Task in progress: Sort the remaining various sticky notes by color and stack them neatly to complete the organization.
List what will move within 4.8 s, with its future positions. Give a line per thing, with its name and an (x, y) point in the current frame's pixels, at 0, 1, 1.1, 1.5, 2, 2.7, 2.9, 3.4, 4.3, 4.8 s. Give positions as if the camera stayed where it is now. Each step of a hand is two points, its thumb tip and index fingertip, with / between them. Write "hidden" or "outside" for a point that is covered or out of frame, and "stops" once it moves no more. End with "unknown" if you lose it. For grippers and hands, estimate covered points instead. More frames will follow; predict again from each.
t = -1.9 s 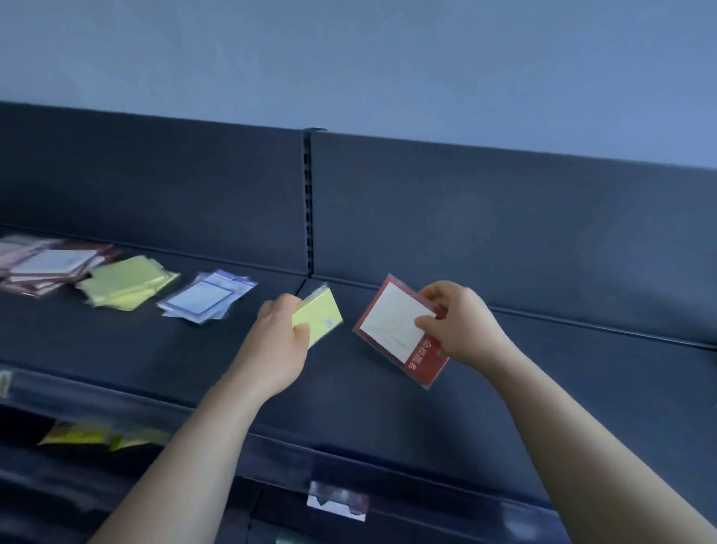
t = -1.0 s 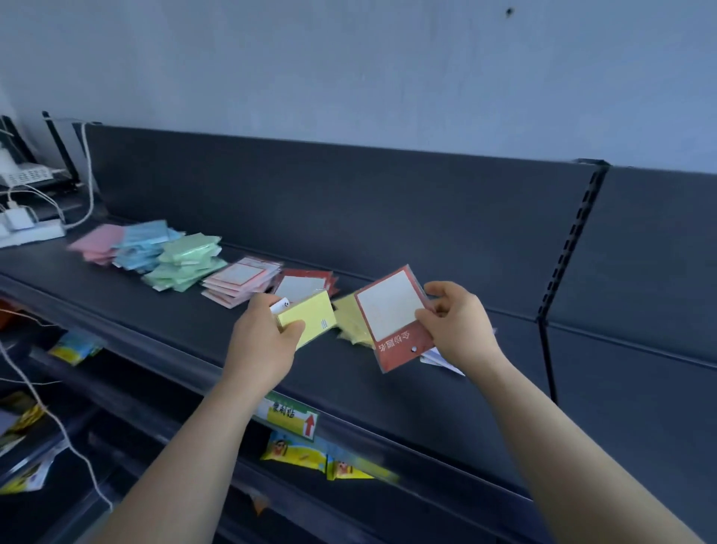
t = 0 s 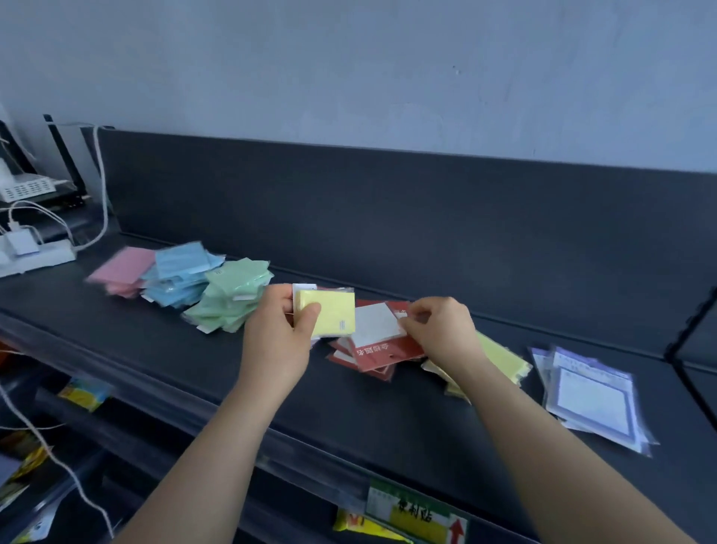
small yellow sticky note pad: (325, 313) (478, 354) stops
left hand: (313, 302)/(305, 294) (466, 334)/(462, 324) (482, 341)/(478, 329) (657, 420)/(635, 410) outside outside outside outside outside outside
right hand: (406, 321)/(404, 323) (525, 360)/(529, 351) (564, 369)/(568, 353) outside outside outside outside outside outside outside

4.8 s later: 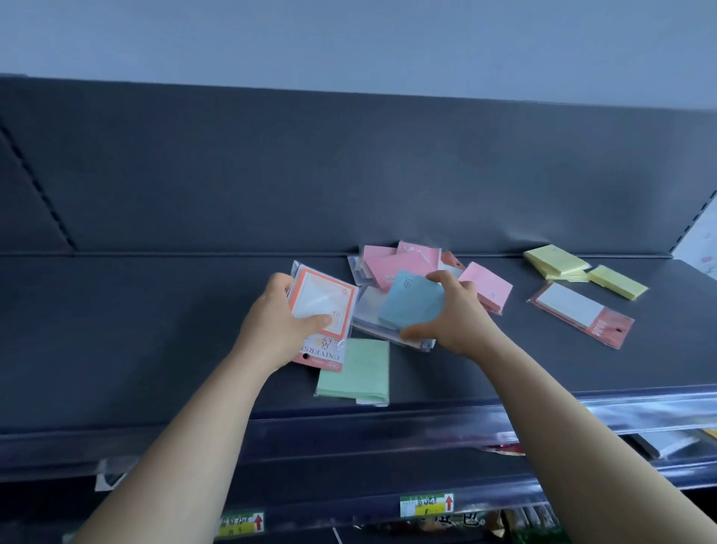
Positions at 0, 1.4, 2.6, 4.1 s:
orange-bordered note pack: (320, 316) outside outside outside
blue sticky note pad: (412, 302) outside outside outside
left hand: (329, 313)/(302, 291) outside outside outside
right hand: (400, 335)/(424, 279) (64, 278)/(85, 246) outside outside

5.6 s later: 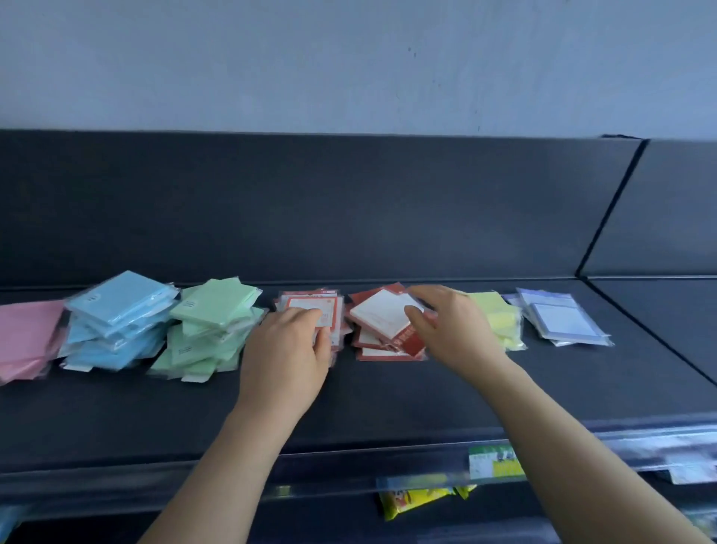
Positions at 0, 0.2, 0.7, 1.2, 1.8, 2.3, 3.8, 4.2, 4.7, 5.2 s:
purple-bordered note pack: hidden hidden outside outside outside outside (587, 322) (580, 321) (572, 320) (572, 320)
green sticky note pad: hidden hidden outside outside outside outside (673, 298) (655, 291) (537, 284) (333, 291)
left hand: (319, 334)/(315, 333) (402, 334)/(396, 330) (681, 339)/(655, 331) outside outside outside (577, 314)/(565, 312) (572, 311)/(542, 314) (566, 313)/(534, 305) (330, 318)/(322, 310)
right hand: (413, 305)/(408, 294) (492, 318)/(485, 296) outside outside outside outside (686, 293)/(673, 278) (667, 285)/(668, 273) (565, 277)/(557, 267) (375, 293)/(356, 287)

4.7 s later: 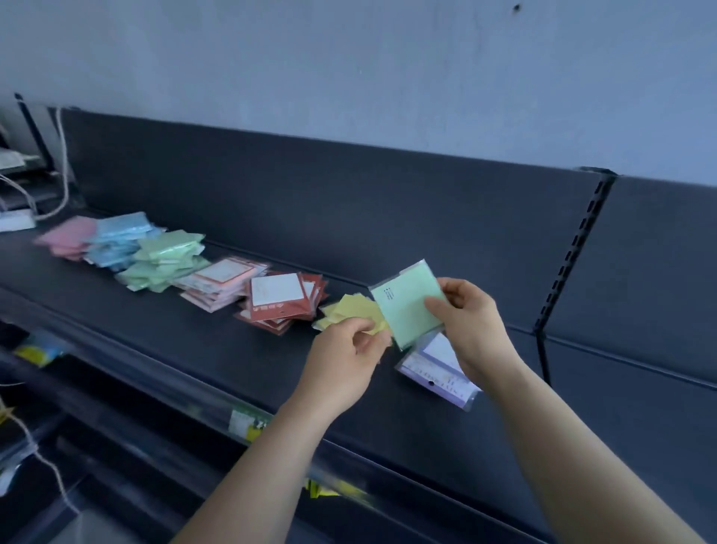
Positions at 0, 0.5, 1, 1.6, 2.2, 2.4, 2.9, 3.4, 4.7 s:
green sticky note pad: (410, 304) (222, 253) (162, 239) (170, 243) stops
left hand: (385, 328)/(376, 316) (188, 264)/(193, 259) (137, 245)/(144, 249) (186, 254)/(189, 250) (379, 339)/(383, 337) (493, 383)/(490, 375) (707, 403)/(693, 383) outside outside
right hand: (430, 302)/(424, 289) (241, 260)/(232, 252) (174, 240)/(177, 250) (227, 246)/(240, 240) (452, 352)/(459, 335) (577, 415)/(585, 387) outside outside outside

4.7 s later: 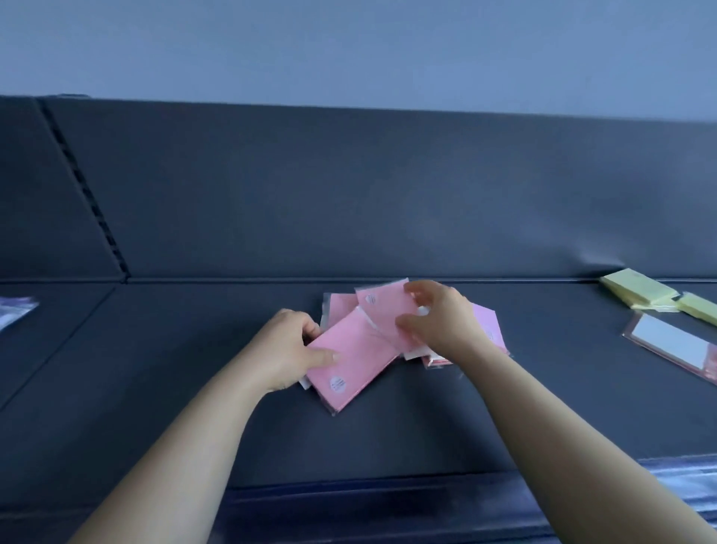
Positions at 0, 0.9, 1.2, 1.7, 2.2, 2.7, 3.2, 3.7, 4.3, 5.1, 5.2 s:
pink sticky note pad: (351, 359) outside outside outside outside outside outside outside hidden hidden hidden
pink sticky note pad: (390, 312) (141, 320) outside outside outside outside outside outside outside stops
left hand: (337, 356)/(319, 348) outside outside outside outside outside outside outside outside outside outside
right hand: (402, 317)/(404, 285) (171, 321)/(163, 299) outside outside outside outside outside outside outside outside outside

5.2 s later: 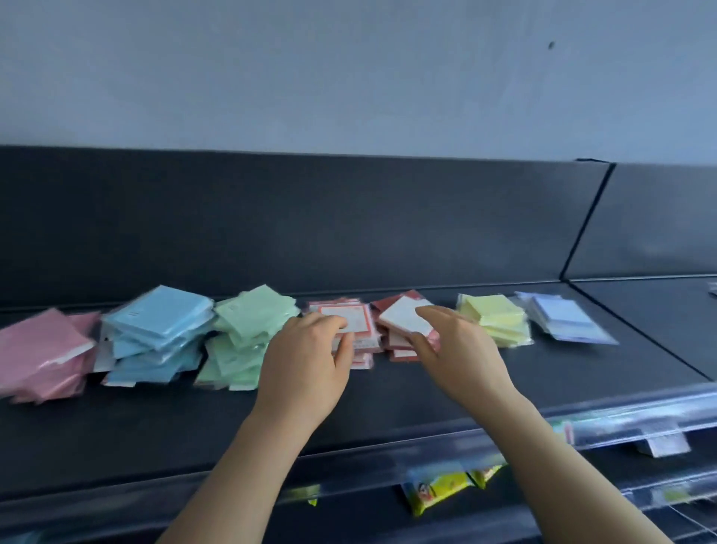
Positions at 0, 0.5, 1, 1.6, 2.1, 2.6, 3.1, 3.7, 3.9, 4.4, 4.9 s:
pink sticky note pad: outside outside outside outside outside outside outside (679, 289) (641, 298) (503, 328) (314, 327)
pink sticky note pad: hidden outside outside outside outside outside outside (688, 275) (646, 279) (522, 296) (375, 288)
left hand: (347, 331)/(346, 323) (545, 334)/(534, 326) (612, 295)/(597, 295) outside/(696, 287) outside/(715, 293) outside/(716, 295) outside (651, 292)/(643, 294) (612, 304)/(604, 301) (470, 335)/(448, 320) (269, 347)/(238, 318)
right hand: (417, 331)/(418, 320) (608, 342)/(602, 334) (672, 308)/(664, 295) outside outside outside outside (710, 272)/(706, 263) (666, 275)/(663, 266) (539, 290)/(534, 280) (392, 280)/(384, 269)

